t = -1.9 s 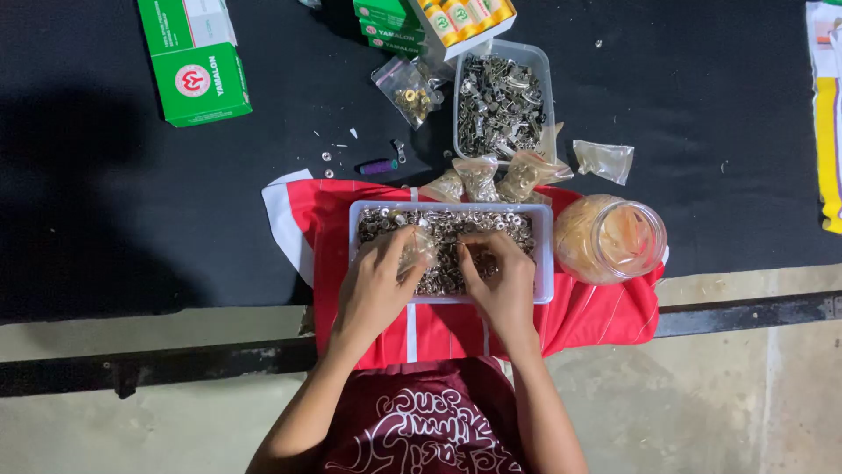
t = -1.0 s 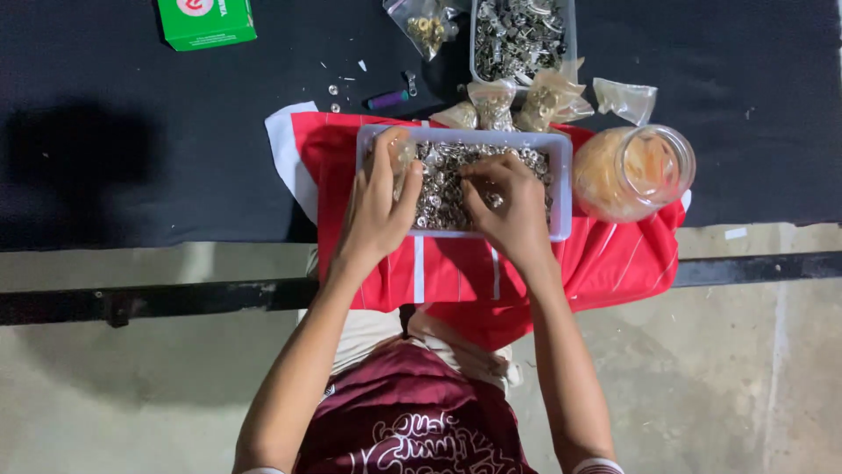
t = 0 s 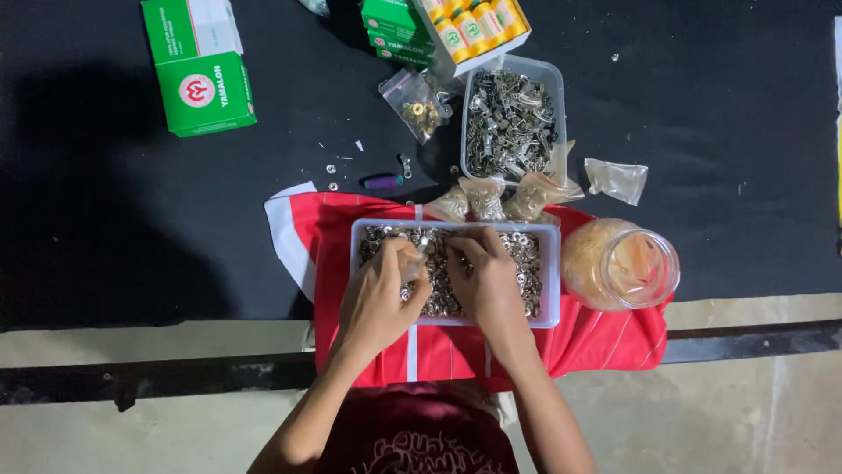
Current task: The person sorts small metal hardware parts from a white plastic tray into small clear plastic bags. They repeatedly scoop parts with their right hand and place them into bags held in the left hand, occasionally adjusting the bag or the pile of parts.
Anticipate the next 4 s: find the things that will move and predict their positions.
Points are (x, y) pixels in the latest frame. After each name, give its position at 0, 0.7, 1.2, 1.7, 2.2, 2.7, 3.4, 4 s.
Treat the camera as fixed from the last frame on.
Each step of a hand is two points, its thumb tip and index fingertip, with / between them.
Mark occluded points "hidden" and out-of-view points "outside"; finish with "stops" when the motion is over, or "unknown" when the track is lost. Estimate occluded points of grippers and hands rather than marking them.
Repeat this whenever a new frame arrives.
small clear bag of metal parts: (409, 265) (410, 274) (411, 290) (420, 286) (417, 287) (420, 283) (423, 286) (421, 270)
left hand: (427, 272)/(414, 253) (425, 267)/(417, 257) (414, 297)/(420, 281) (449, 306)/(430, 269) (446, 304)/(428, 257) (442, 301)/(431, 266) (437, 306)/(433, 257) (437, 286)/(433, 250)
right hand: (449, 250)/(446, 242) (461, 257)/(460, 248) (467, 284)/(468, 266) (474, 274)/(471, 267) (475, 273)/(470, 264) (456, 277)/(452, 269) (449, 283)/(440, 264) (460, 274)/(471, 243)

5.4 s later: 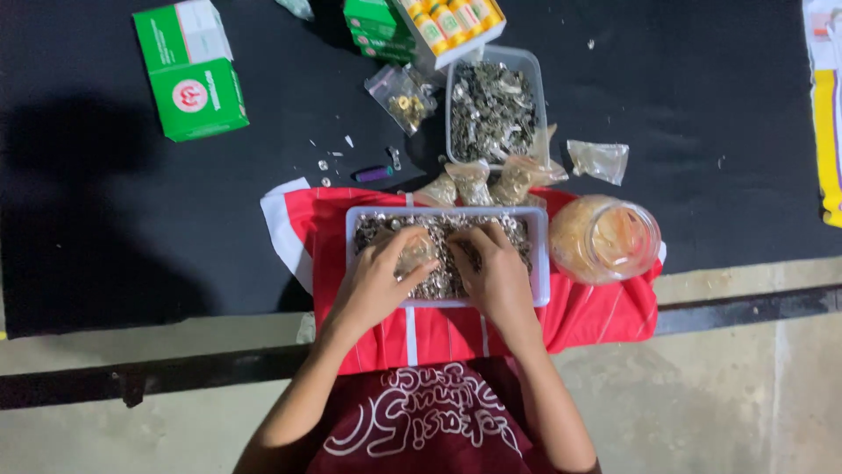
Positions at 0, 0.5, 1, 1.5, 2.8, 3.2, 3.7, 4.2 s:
small clear bag of metal parts: (414, 255) (434, 270) (418, 261) (427, 269) (398, 247) (408, 262) (411, 264) (415, 269)
left hand: (431, 265)/(429, 232) (456, 269)/(447, 251) (434, 255)/(428, 239) (440, 273)/(443, 248) (405, 245)/(408, 230) (433, 260)/(422, 241) (426, 267)/(422, 247) (433, 271)/(431, 252)
right hand: (453, 249)/(449, 239) (461, 259)/(464, 256) (460, 260)/(458, 248) (450, 263)/(447, 255) (459, 246)/(460, 232) (465, 249)/(461, 234) (452, 256)/(454, 249) (433, 269)/(437, 247)

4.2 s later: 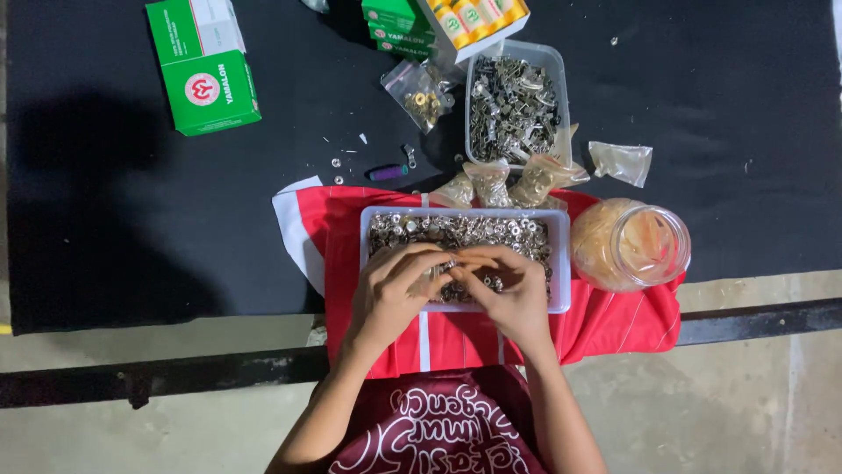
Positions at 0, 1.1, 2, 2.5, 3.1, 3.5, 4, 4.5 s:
small clear bag of metal parts: (435, 274) (431, 267) (431, 272) (528, 181) (550, 175) stops
left hand: (453, 276)/(452, 257) (443, 282)/(447, 231) (446, 268)/(448, 268) (456, 266)/(448, 259) (458, 263)/(449, 261) (483, 314)/(473, 262) (488, 314)/(471, 256) (464, 272)/(455, 242)
right hand: (452, 274)/(457, 251) (446, 278)/(443, 273) (451, 276)/(450, 269) (551, 184)/(555, 176) (526, 210)/(529, 190) (625, 245)/(636, 235) (626, 245)/(629, 249) (630, 235)/(639, 234)

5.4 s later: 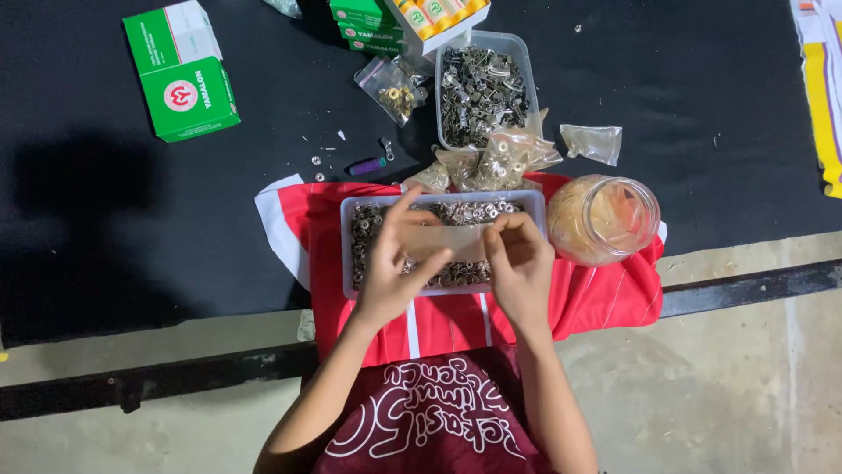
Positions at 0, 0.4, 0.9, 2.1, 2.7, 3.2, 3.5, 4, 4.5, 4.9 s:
small clear plastic bag: (445, 242) (444, 232) (437, 231) (416, 268) (427, 255) (407, 242) (409, 251) (423, 237) (436, 231) (440, 231)
left hand: (448, 257)/(422, 197) (417, 236)/(420, 231) (412, 224)/(411, 221) (453, 287)/(449, 239) (455, 263)/(434, 226) (449, 257)/(430, 222) (452, 258)/(442, 226) (448, 256)/(418, 205) (425, 234)/(420, 220) (397, 234)/(406, 237)
right hand: (488, 230)/(488, 232) (480, 218)/(479, 219) (467, 226)/(473, 225) (453, 246)/(449, 238) (456, 235)/(442, 242) (453, 255)/(444, 238) (456, 253)/(446, 239) (466, 246)/(470, 239) (468, 247)/(466, 231) (477, 243)/(477, 218)

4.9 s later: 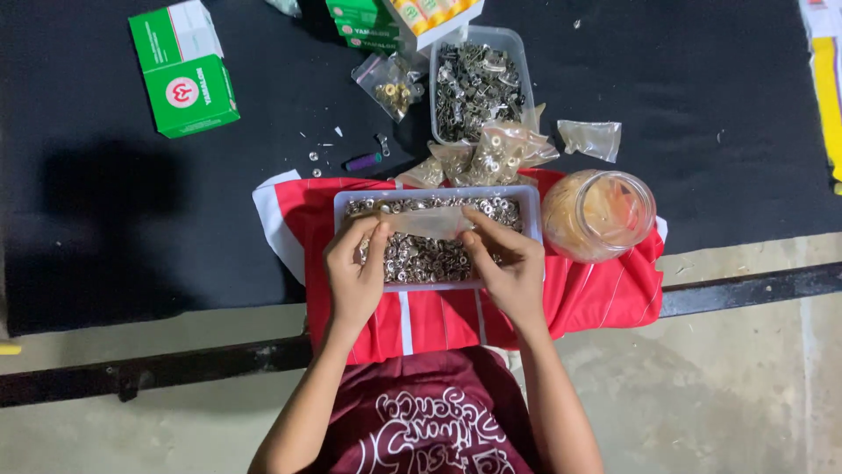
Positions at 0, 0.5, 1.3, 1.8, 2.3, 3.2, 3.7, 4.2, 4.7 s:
small clear plastic bag: (428, 222) (427, 233) (428, 236) (428, 245) (428, 246) (425, 246) (425, 236) (391, 205) (381, 204)
left hand: (385, 225)/(393, 229) (391, 234)/(392, 228) (405, 239)/(395, 238) (406, 246)/(402, 249) (404, 249)/(402, 245) (406, 248)/(407, 247) (440, 250)/(444, 224) (409, 216)/(414, 181) (395, 213)/(400, 180)
right hand: (464, 235)/(465, 210) (458, 244)/(460, 221) (454, 237)/(450, 215) (460, 242)/(451, 226) (456, 251)/(447, 231) (446, 248)/(441, 239) (446, 254)/(449, 247) (405, 274)/(420, 224) (423, 248)/(414, 228)

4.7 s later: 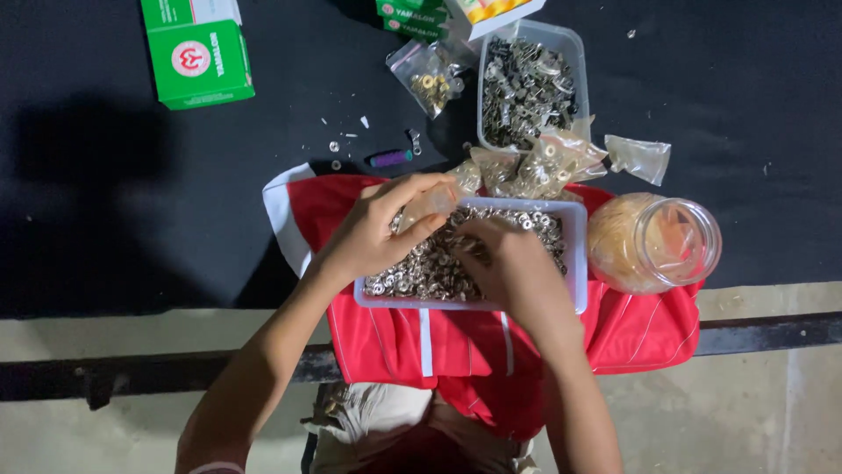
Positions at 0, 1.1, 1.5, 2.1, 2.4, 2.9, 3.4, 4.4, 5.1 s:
small clear plastic bag: (429, 205) (420, 192) (419, 194) (414, 195) (400, 191) (410, 192) (405, 189) (424, 217) (443, 240)
left hand: (446, 217)/(452, 179) (422, 195)/(444, 163) (424, 202)/(442, 165) (400, 189)/(440, 173) (372, 181)/(427, 169) (399, 186)/(439, 166) (391, 188)/(431, 162) (456, 246)/(446, 189) (468, 273)/(477, 215)
right hand: (461, 258)/(452, 234) (434, 256)/(429, 227) (436, 246)/(432, 234) (445, 261)/(430, 246) (432, 259)/(426, 251) (460, 259)/(463, 245) (479, 248)/(471, 238) (493, 233)/(487, 231) (487, 234)/(486, 237)

